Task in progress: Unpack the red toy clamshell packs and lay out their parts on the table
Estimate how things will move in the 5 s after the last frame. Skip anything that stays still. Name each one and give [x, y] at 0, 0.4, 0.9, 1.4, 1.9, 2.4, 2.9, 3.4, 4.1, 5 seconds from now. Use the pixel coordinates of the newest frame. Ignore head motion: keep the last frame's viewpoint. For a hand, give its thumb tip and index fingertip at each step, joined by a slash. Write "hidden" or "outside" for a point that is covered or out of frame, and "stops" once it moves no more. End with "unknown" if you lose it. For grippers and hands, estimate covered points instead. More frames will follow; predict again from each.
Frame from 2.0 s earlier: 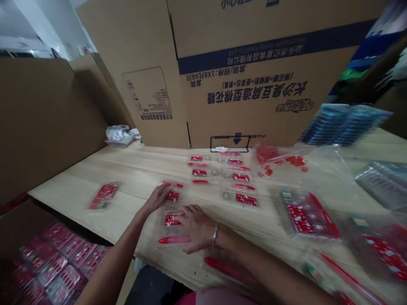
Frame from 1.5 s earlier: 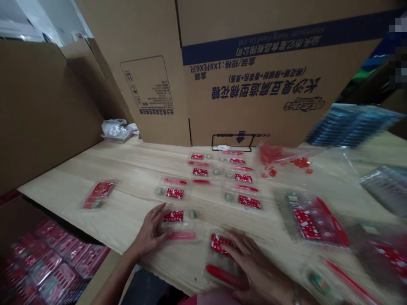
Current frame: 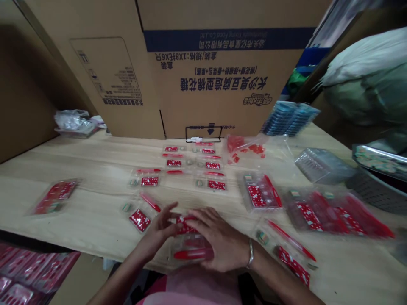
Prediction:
red toy clamshell pack: [146, 179] [146, 179] [146, 179] [146, 179] [146, 179] [146, 179] [148, 165] [143, 154] [152, 145] [152, 145]
red toy clamshell pack: [141, 213] [141, 213] [141, 213] [141, 213] [136, 212] [139, 188] [143, 187] [141, 170] [154, 158] [154, 158]
red toy clamshell pack: [193, 237] [156, 235] [182, 243] [193, 245] [175, 244] [175, 244] hidden hidden [156, 236] [151, 177]
red toy clamshell pack: hidden [200, 233] [219, 227] [228, 231] [206, 215] [173, 190] [174, 187] [170, 189] [175, 188] [175, 188]
red toy clamshell pack: [287, 252] [287, 252] [287, 252] [287, 252] [287, 252] [287, 252] [287, 252] [287, 252] [287, 252] [294, 244]
left hand: [177, 223]/[174, 206] [146, 228]/[143, 219] [163, 269]/[163, 248] [192, 268]/[186, 255] [134, 228]/[136, 211] [143, 200]/[143, 187] [147, 177]/[147, 170] [147, 162]/[145, 159] [153, 265]/[156, 236] unknown
right hand: [204, 269]/[185, 223] [215, 241]/[206, 235] [223, 252]/[213, 243] [233, 255]/[217, 237] [218, 236]/[198, 222] [177, 204]/[170, 203] [174, 192]/[174, 176] [172, 192]/[170, 178] [210, 233]/[203, 222] [284, 262]/[284, 246]

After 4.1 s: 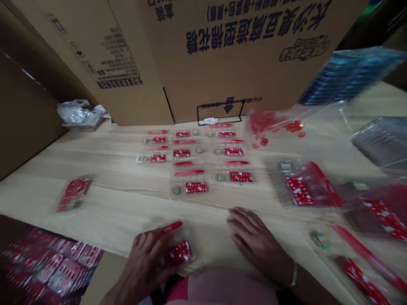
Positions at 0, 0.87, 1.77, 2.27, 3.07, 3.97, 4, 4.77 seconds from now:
red toy clamshell pack: [175, 246] [145, 167] stops
red toy clamshell pack: [353, 267] [365, 260] [143, 215] [148, 195] stops
red toy clamshell pack: [305, 185] [305, 185] [305, 185] [311, 186] [261, 236] [307, 243] [300, 254] [275, 259]
red toy clamshell pack: hidden hidden hidden hidden [342, 199] [342, 199] [342, 199] [322, 193]
right hand: [237, 234]/[228, 221] [346, 279]/[346, 258] [307, 225]/[299, 210] [295, 204]/[309, 185] [270, 268]/[253, 229] [300, 257]/[282, 215] [295, 272]/[273, 226] [305, 198]/[316, 174]

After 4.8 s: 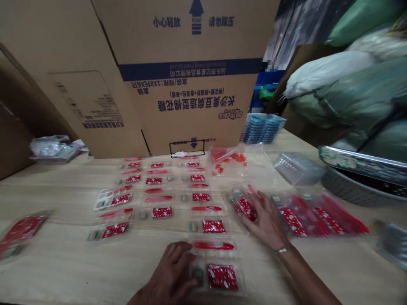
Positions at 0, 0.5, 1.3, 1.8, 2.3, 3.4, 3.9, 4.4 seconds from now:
red toy clamshell pack: [247, 206] [157, 261] [158, 238] [164, 231] stops
red toy clamshell pack: hidden [246, 212] [181, 273] [174, 274] [169, 276] [164, 274] stops
left hand: [193, 285]/[198, 262] [143, 245]/[136, 234] [137, 246]/[138, 233] unknown
right hand: [243, 213]/[247, 194] [189, 249]/[188, 215] [183, 297]/[169, 239] [191, 247]/[189, 217] [239, 216]/[244, 205] [209, 249]/[207, 223] unknown

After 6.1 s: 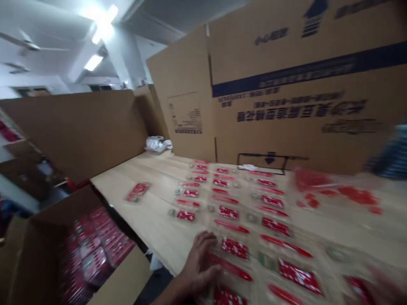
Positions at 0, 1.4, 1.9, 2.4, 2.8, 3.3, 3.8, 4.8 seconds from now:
red toy clamshell pack: [359, 284] [359, 284] [359, 284] [358, 285] [344, 292] [184, 251] [227, 278] outside
clamshell pack with red parts: [137, 191] [154, 203] [128, 191] [138, 191] stops
left hand: [220, 269]/[218, 244] [155, 216]/[154, 212] [132, 200]/[131, 196] unknown

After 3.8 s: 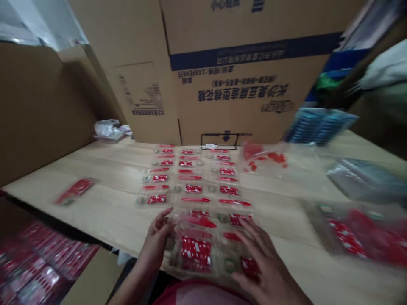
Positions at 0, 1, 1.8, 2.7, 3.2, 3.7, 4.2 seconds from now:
red toy clamshell pack: [194, 242] [221, 262] [150, 226] [150, 220] [150, 220] [150, 220] [150, 226]
left hand: [175, 221]/[170, 209] [194, 264]/[187, 218] [137, 222]/[131, 213] [217, 190]/[224, 181] [225, 170]/[222, 160] [221, 182]/[219, 167] [162, 226]/[162, 212]
right hand: [236, 269]/[232, 231] [229, 284]/[231, 249] [243, 261]/[238, 233] [266, 256]/[262, 235] [260, 257]/[253, 236] unknown

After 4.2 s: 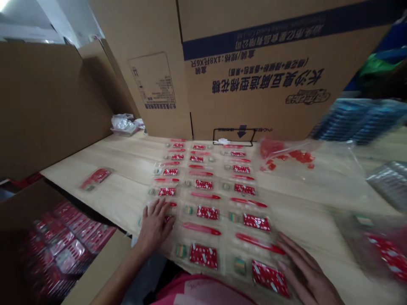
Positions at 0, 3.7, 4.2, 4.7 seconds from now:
red toy clamshell pack: [159, 217] [152, 235] [188, 238] [319, 299]
left hand: [170, 218]/[170, 204] [134, 225]/[132, 226] [166, 221]/[165, 221] unknown

